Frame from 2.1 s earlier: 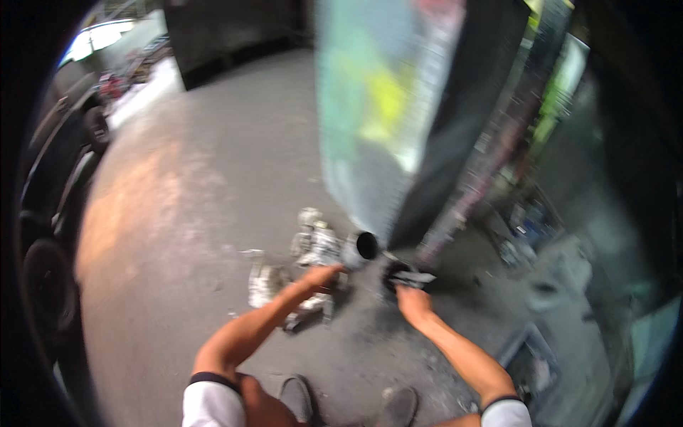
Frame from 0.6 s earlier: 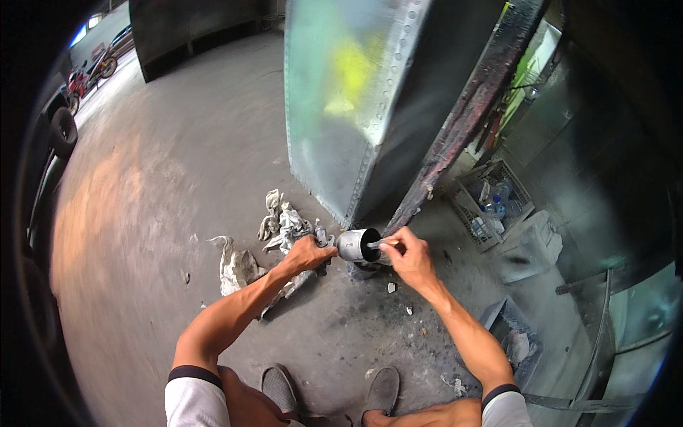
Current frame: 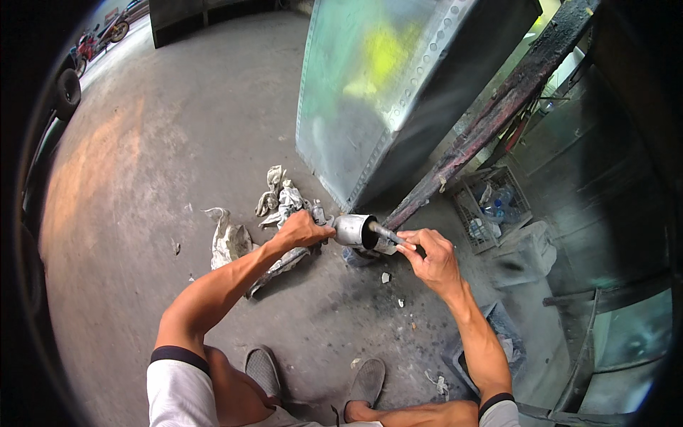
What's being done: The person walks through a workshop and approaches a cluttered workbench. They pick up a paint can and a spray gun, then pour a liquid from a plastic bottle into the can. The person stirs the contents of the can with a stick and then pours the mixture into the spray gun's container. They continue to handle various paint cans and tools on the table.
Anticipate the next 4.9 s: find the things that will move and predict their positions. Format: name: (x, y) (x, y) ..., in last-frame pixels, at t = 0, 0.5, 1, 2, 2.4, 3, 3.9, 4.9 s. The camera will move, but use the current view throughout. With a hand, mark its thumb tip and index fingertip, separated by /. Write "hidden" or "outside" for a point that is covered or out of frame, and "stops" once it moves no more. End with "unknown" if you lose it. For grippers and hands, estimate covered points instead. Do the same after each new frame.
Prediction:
left hand: (333, 233)/(309, 232) (337, 231)/(314, 231) (337, 233)/(317, 228) (326, 235)/(321, 234) (329, 235)/(322, 236) (335, 238)/(323, 223) (330, 240)/(314, 217) (331, 242)/(316, 220)
right hand: (403, 247)/(411, 243) (401, 244)/(413, 241) (407, 234)/(418, 235) (384, 240)/(389, 228) (385, 242)/(385, 233) (392, 237)/(397, 229) (402, 239)/(406, 230) (399, 244)/(403, 236)

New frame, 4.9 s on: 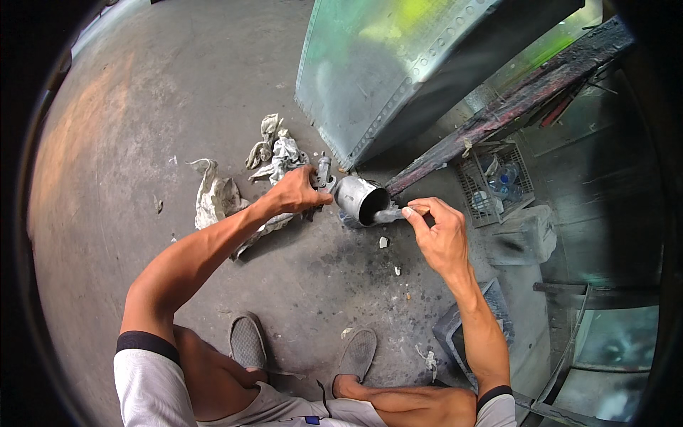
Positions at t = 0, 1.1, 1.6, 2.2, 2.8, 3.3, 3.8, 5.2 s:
metal spray gun with cup: (351, 197) (333, 181) (327, 185) (322, 198) (328, 194) (327, 195) (315, 188) (334, 205)
small gray paintbrush: (399, 213) (389, 199) (413, 201) (399, 208) (392, 222) (378, 206) (376, 201) (371, 208)
left hand: (328, 200)/(311, 174) (319, 196)/(325, 201) (319, 199)/(327, 203) (316, 201)/(325, 183) (308, 198)/(305, 159) (303, 201)/(301, 167) (302, 193)/(298, 157) (311, 206)/(308, 181)
right hand: (409, 208)/(413, 200) (392, 207)/(399, 196) (422, 208)/(429, 195) (403, 224)/(411, 209) (399, 222)/(403, 212) (384, 212)/(390, 204) (386, 201)/(388, 196) (372, 216)/(375, 203)

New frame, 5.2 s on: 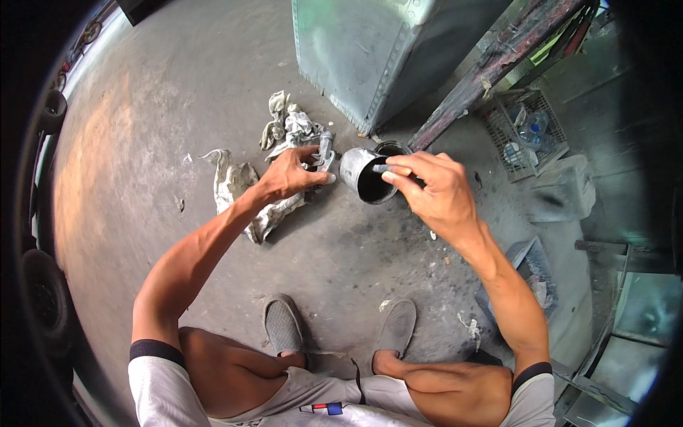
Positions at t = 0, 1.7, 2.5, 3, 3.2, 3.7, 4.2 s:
metal spray gun with cup: (354, 172) (354, 175) (338, 163) (335, 164) (333, 165) (344, 168) (358, 166)
small gray paintbrush: (388, 169) (385, 182) (393, 168) (407, 155) (390, 173) (400, 169) (401, 169)
left hand: (328, 176)/(324, 151) (326, 180)/(324, 180) (316, 170)/(329, 167) (319, 171)/(329, 172) (321, 171)/(332, 173) (324, 171)/(334, 165) (332, 170)/(334, 147)
right hand: (391, 177)/(393, 163) (387, 185)/(392, 176) (399, 180)/(403, 164) (415, 171)/(418, 151) (404, 184)/(408, 161) (411, 186)/(411, 160) (405, 178)/(407, 158)

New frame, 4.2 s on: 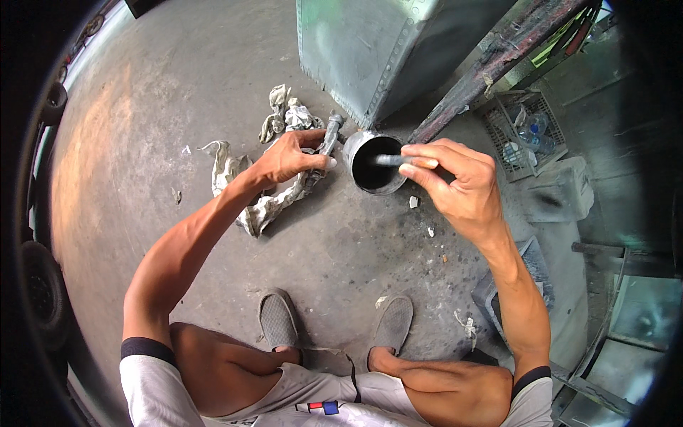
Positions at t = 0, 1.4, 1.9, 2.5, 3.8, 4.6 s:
small gray paintbrush: (401, 160) (396, 160) (400, 150) (418, 156) (403, 167) (398, 157)
left hand: (331, 162)/(333, 140) (333, 165)/(328, 138) (324, 160)/(318, 132) (325, 162)/(312, 138) (327, 166)/(318, 160) (328, 163)/(335, 167)
right hand: (405, 170)/(408, 149) (406, 169)/(406, 153) (403, 162)/(406, 145) (432, 167)/(436, 149) (411, 164)/(411, 155) (416, 179)/(420, 162)

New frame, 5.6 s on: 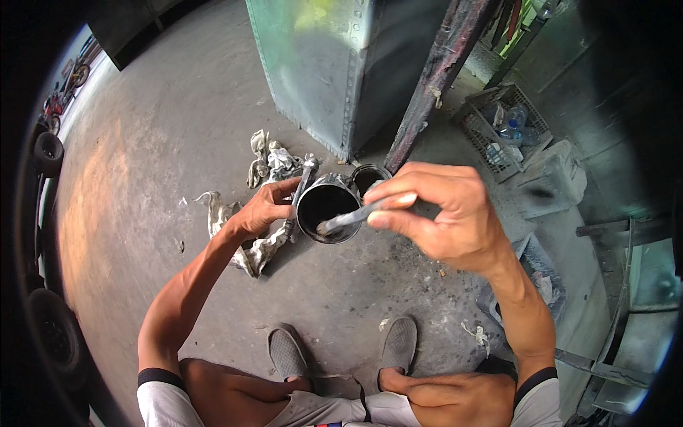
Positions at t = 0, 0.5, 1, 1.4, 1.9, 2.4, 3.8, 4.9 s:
metal spray gun with cup: (317, 203) (323, 194) (325, 189) (327, 188) (325, 187) (328, 189) (327, 199) (326, 187)
small gray paintbrush: (362, 213) (372, 198) (364, 190) (368, 187) (367, 196) (371, 207) (359, 188) (375, 192)
left hand: (304, 212)/(314, 183) (304, 208)/(301, 170) (303, 203)/(294, 165) (301, 201)/(297, 165) (301, 202)/(288, 165) (302, 204)/(291, 170) (305, 209)/(306, 193) (303, 197)/(296, 174)
right hand: (377, 218)/(376, 193) (383, 203)/(390, 184) (374, 193)/(381, 179) (380, 184)/(388, 174) (384, 186)/(392, 184) (381, 195)/(389, 193) (356, 198)/(359, 188) (369, 196)/(369, 188)

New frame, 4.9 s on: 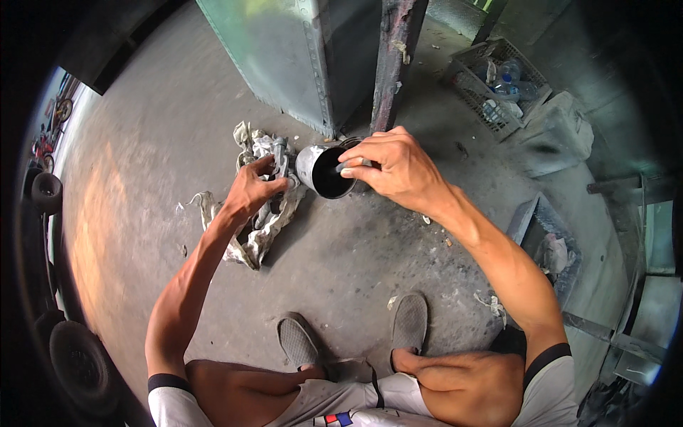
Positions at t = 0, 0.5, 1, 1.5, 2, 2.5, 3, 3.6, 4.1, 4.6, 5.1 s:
metal spray gun with cup: (309, 168) (306, 157) (319, 138) (324, 132) (331, 129) (328, 127) (270, 133) hidden hidden hidden (108, 361)
small gray paintbrush: (353, 164) (358, 150) (371, 148) (375, 153) (381, 148) (399, 165) (406, 132) hidden hidden hidden (388, 176)
left hand: (286, 182)/(278, 159) (284, 173)/(269, 149) (301, 153)/(278, 125) (299, 147)/(279, 109) (304, 148)/(285, 100) (302, 146)/(283, 101) (253, 156)/(250, 141) unknown
right hand: (346, 170)/(347, 161) (357, 156)/(357, 144) (379, 161)/(379, 147) (379, 165)/(382, 147) (384, 156)/(387, 142) (416, 179)/(419, 166) (472, 152)/(462, 164) unknown

